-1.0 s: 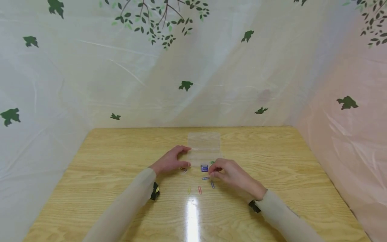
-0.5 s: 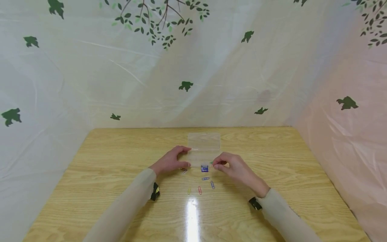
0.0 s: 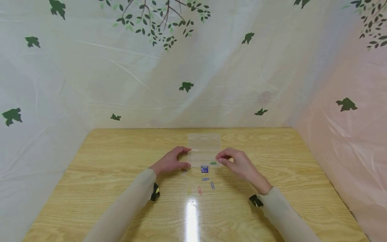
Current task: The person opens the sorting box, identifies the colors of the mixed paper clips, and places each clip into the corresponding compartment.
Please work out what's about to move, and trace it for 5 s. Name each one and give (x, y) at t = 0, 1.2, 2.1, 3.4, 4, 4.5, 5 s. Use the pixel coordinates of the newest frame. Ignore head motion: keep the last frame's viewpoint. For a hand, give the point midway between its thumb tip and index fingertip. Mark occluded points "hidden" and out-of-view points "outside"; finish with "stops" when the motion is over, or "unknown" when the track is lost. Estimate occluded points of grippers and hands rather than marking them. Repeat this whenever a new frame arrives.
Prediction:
pink paper clip: (216, 159) (219, 147) (217, 150) (215, 155) stops
right hand: (218, 160) (221, 148) (218, 150) (219, 149) (219, 157) (215, 169) (211, 183)

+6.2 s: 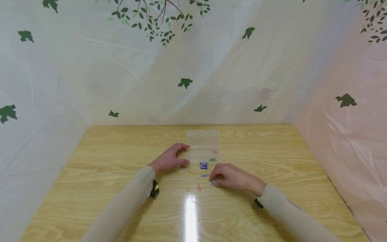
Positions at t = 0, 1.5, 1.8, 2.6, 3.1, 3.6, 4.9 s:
blue paper clip: (213, 183) (213, 179) (213, 174) (212, 158) (211, 152) (209, 149) (205, 148)
right hand: (213, 182) (214, 178) (215, 174) (214, 158) (213, 152) (211, 148) (206, 148)

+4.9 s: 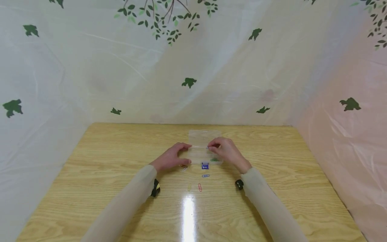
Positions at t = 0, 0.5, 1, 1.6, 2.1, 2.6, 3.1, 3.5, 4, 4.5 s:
dark brown paper clip: hidden hidden hidden hidden (183, 163) (183, 163) (183, 163) (183, 161) (185, 149) (185, 149)
left hand: (192, 153) (192, 154) (192, 154) (192, 154) (188, 150) (184, 160) (183, 163) (182, 162) (181, 158) (186, 149)
right hand: (209, 148) (211, 147) (220, 149) (221, 155) stops

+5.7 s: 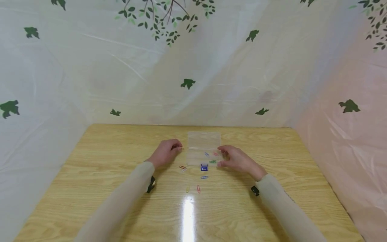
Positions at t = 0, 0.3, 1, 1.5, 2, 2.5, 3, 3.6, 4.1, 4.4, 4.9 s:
dark brown paper clip: (181, 149) (183, 146) (196, 148) (201, 150) (202, 152) (201, 153) stops
left hand: (182, 149) (183, 147) (196, 148) (202, 151) (203, 152) (202, 151) (202, 149) (196, 152) (190, 159) (187, 163) (185, 164)

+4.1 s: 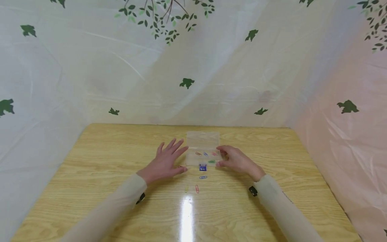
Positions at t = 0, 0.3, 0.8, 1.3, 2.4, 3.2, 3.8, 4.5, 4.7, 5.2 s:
dark red paper clip: (182, 166) (182, 166) (182, 166) (182, 167) (181, 165) (186, 157) (194, 151) (199, 149) stops
left hand: (188, 157) (185, 161) (183, 162) (183, 166) (180, 164) (186, 157) (192, 153) (198, 150) (199, 151) (201, 151)

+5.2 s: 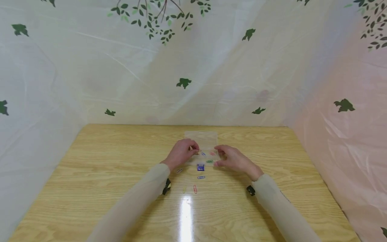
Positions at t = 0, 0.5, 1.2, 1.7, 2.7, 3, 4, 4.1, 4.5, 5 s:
left hand: (199, 151) (199, 152) (194, 147) (187, 148) (182, 164) (183, 168) (181, 174) stops

